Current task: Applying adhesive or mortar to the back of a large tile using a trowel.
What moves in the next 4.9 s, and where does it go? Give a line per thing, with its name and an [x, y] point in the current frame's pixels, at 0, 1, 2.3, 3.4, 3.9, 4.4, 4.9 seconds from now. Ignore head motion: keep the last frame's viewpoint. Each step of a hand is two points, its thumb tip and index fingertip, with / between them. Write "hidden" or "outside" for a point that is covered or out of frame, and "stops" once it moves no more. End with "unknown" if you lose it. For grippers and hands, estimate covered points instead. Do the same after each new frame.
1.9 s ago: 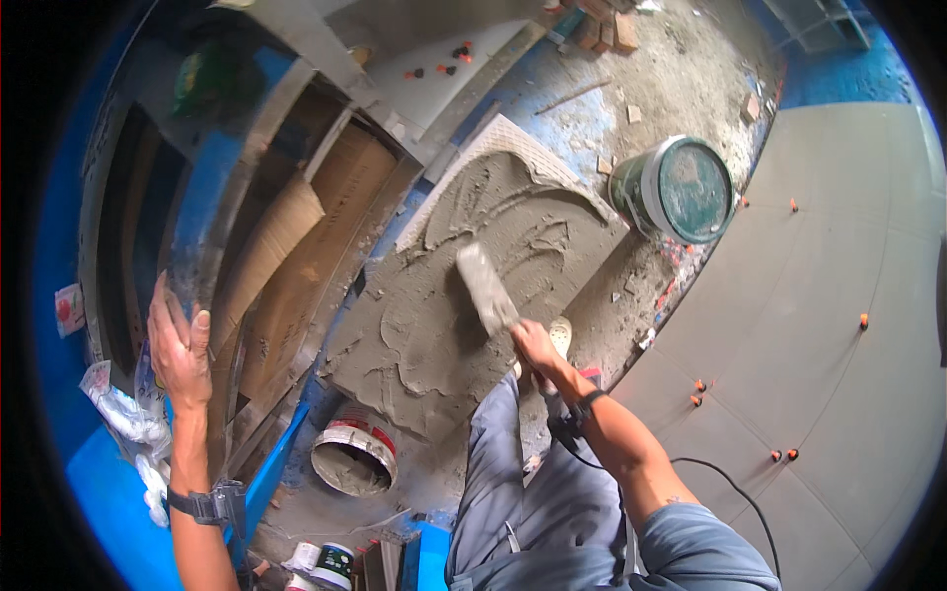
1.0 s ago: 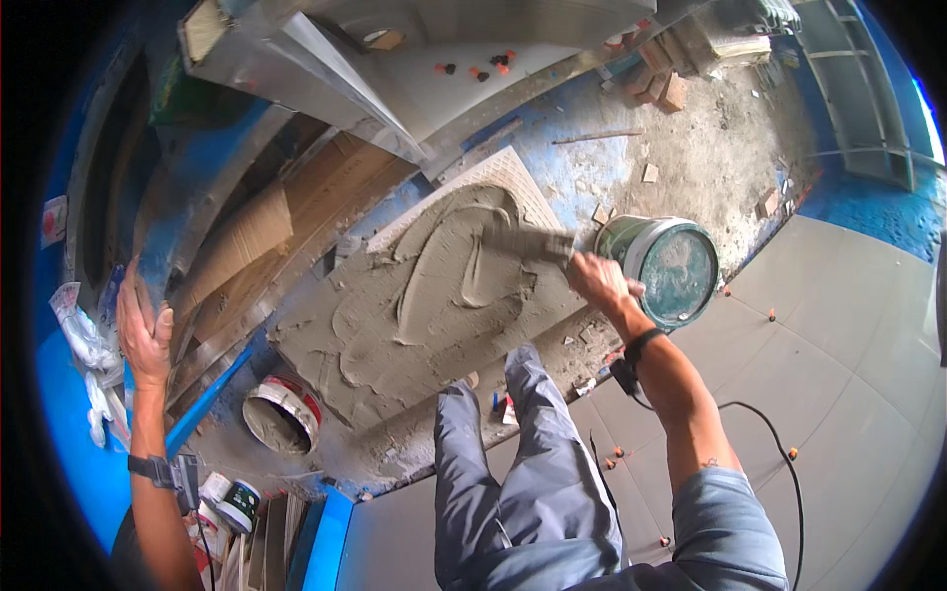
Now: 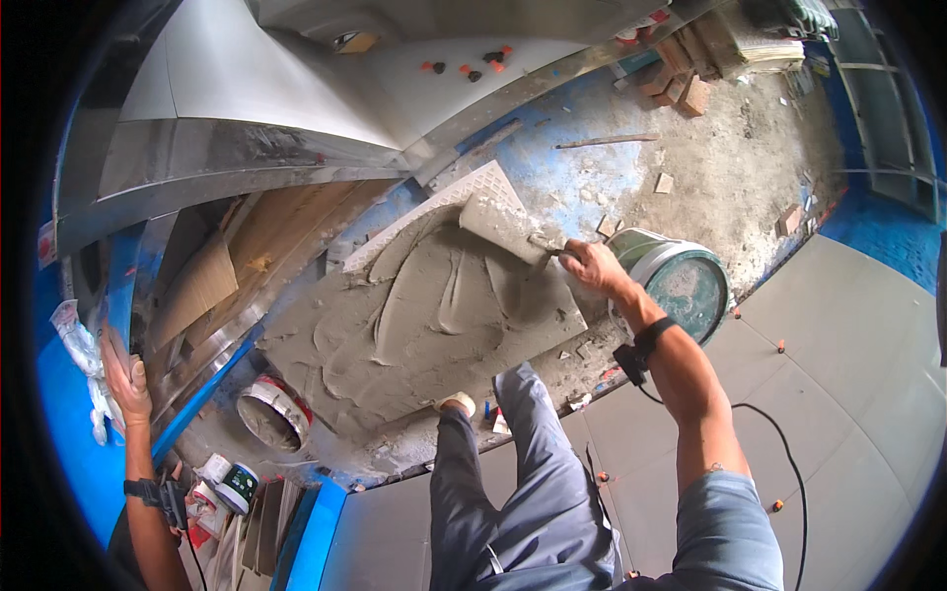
metal trowel with wooden handle: [522, 239] [519, 188] [480, 263] [488, 291] [346, 269] [359, 293] [404, 309]
left hand: [138, 362]/[108, 323] [147, 363]/[112, 321] [151, 348]/[115, 298] stops
right hand: [567, 258]/[571, 252] [564, 199]/[579, 195] [491, 293]/[489, 306] [493, 323]/[511, 331] [358, 279]/[371, 295] [365, 313]/[385, 324] [427, 346]/[439, 335]

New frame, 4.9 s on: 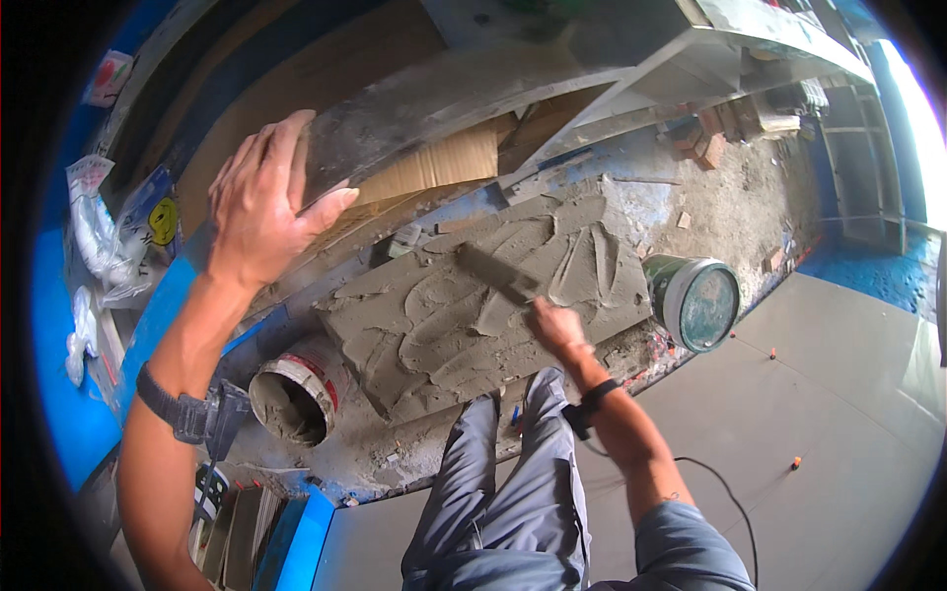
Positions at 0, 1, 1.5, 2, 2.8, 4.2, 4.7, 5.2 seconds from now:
metal trowel with wooden handle: [511, 282] [599, 259] [434, 317] [435, 320] [340, 363] [342, 362] [385, 403] [426, 423]
left hand: [344, 191]/[309, 112] [332, 187]/[296, 113] [341, 190]/[304, 111] [325, 202]/[286, 104] [174, 354]/[133, 305] [173, 354]/[131, 302] [169, 354]/[127, 306] [158, 326]/[134, 286]
right hand: [530, 316]/[540, 309] [607, 295]/[616, 295] [440, 344]/[443, 350] [438, 345]/[444, 352] [346, 391]/[365, 388] [357, 381]/[372, 376] [403, 416]/[414, 408] [444, 451]/[448, 442]

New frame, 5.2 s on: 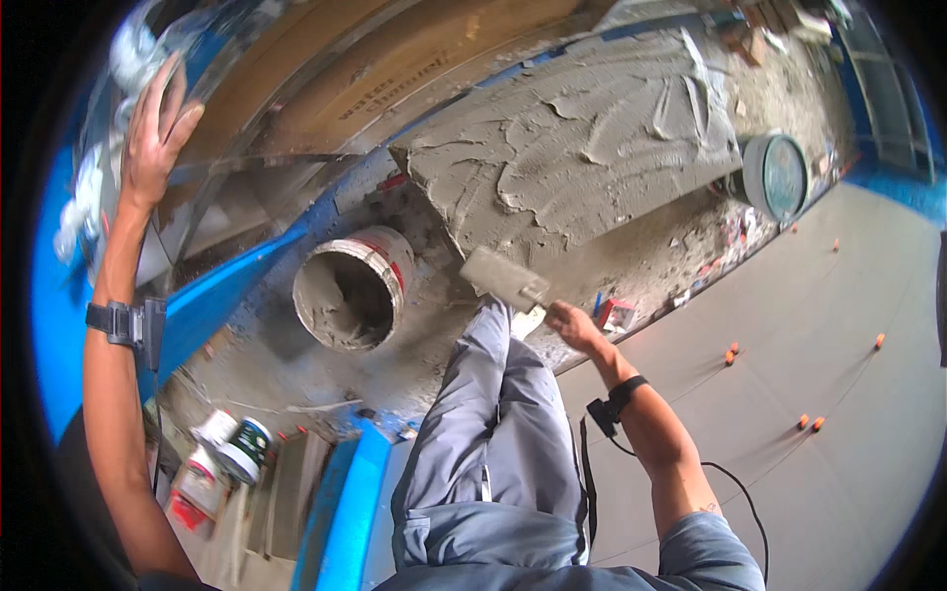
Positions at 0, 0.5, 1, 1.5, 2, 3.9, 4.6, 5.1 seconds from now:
metal trowel with wooden handle: [519, 288] [504, 273] [529, 337] [520, 262] [511, 302] [633, 251] [657, 230] [701, 198]
left hand: [192, 106]/[176, 57] [160, 103]/[151, 59] [168, 91]/[160, 47] [133, 94]/[130, 58] [118, 101]/[121, 76] [162, 134]/[149, 100] [174, 118]/[154, 92] [174, 134]/[141, 113]
right hand: [545, 320]/[546, 311] [513, 310]/[519, 310] [527, 381]/[535, 379] [515, 290]/[521, 280] [524, 307]/[526, 293] [632, 291]/[644, 290] [674, 262]/[682, 265] [701, 224]/[696, 237]

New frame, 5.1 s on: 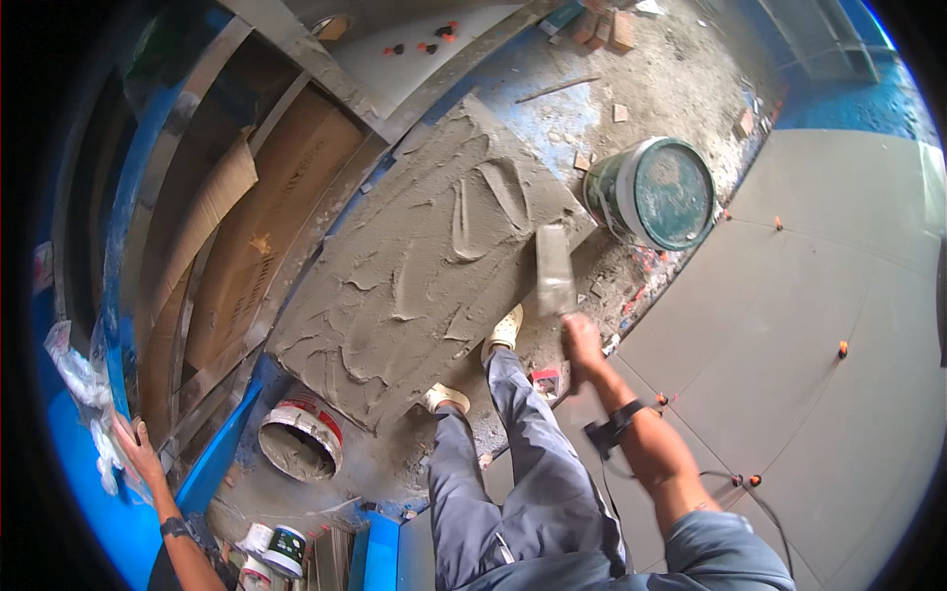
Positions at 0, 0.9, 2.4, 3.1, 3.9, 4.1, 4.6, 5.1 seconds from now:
metal trowel with wooden handle: [556, 285] [487, 207] [496, 177] [587, 269] [447, 163] [496, 159] [559, 157] [631, 266]
right hand: [560, 319]/[561, 331] [490, 244]/[504, 250] [483, 210]/[501, 217] [580, 294]/[581, 307] [449, 177]/[449, 198] [505, 183]/[520, 196] [579, 168]/[585, 190] [647, 280]/[645, 293]

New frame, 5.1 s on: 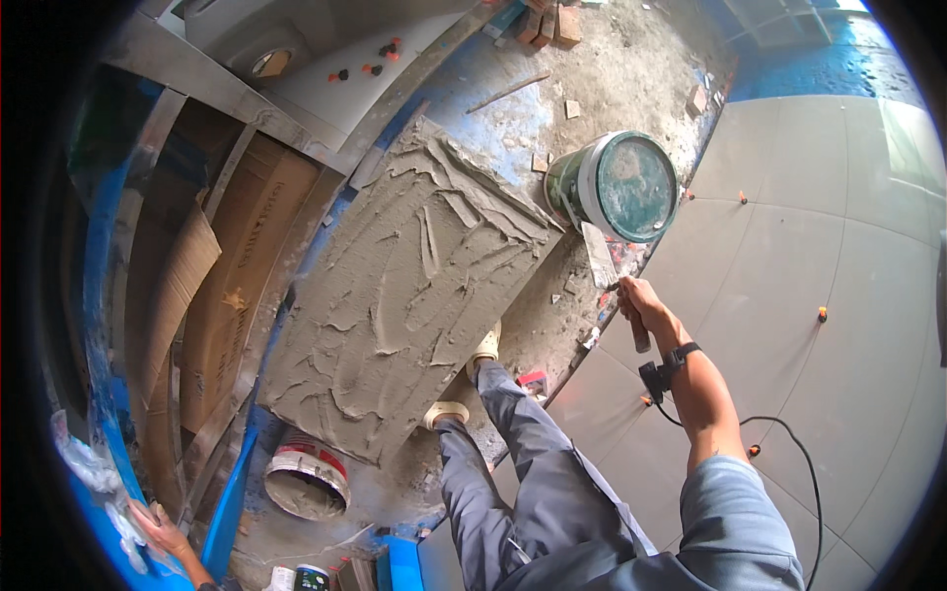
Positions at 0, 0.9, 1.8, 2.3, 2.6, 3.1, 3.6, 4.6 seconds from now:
metal trowel with wooden handle: [604, 267] [539, 209] [542, 262] [553, 283] [504, 372] [488, 390] [477, 359] [432, 452]
left hand: [154, 503]/[127, 498] [157, 503]/[129, 496] [140, 502]/[119, 496] [141, 503]/[119, 495] [138, 499]/[116, 491] [141, 479]/[112, 461] stops
right hand: [622, 279]/[621, 292] [543, 217]/[547, 235] [545, 296]/[538, 305] [555, 318]/[551, 326] [535, 379]/[538, 372] [518, 401]/[520, 397] [495, 378]/[500, 391] [454, 467]/[462, 475]

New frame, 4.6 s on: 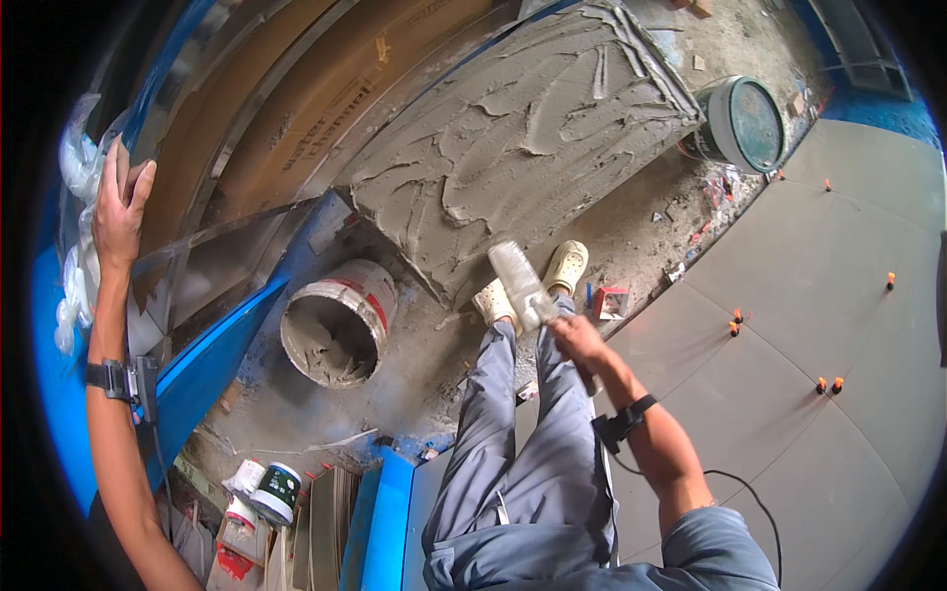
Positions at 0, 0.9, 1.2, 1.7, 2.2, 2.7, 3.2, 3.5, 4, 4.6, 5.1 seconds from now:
metal trowel with wooden handle: [530, 298] [489, 314] [488, 324] [462, 284] [417, 208] [465, 150] [514, 178] [515, 229] [574, 186] [530, 271] [385, 368]
left hand: [144, 170]/[119, 139] [154, 157]/[125, 128] [163, 150]/[131, 122] [160, 156]/[127, 127] [166, 152]/[131, 125] [162, 161]/[129, 131] [159, 163]/[126, 134] [162, 163]/[130, 133] [155, 161]/[127, 134] [162, 159]/[132, 129] [164, 156]/[122, 132]
right hand: [552, 322]/[555, 338] [515, 336]/[526, 345] [509, 351]/[527, 350] [493, 317]/[510, 301] [446, 239]/[462, 227] [474, 178]/[489, 186] [536, 213]/[552, 212] [533, 255]/[547, 258] [585, 226]/[598, 226] [552, 310]/[554, 313] [426, 386]/[411, 375]

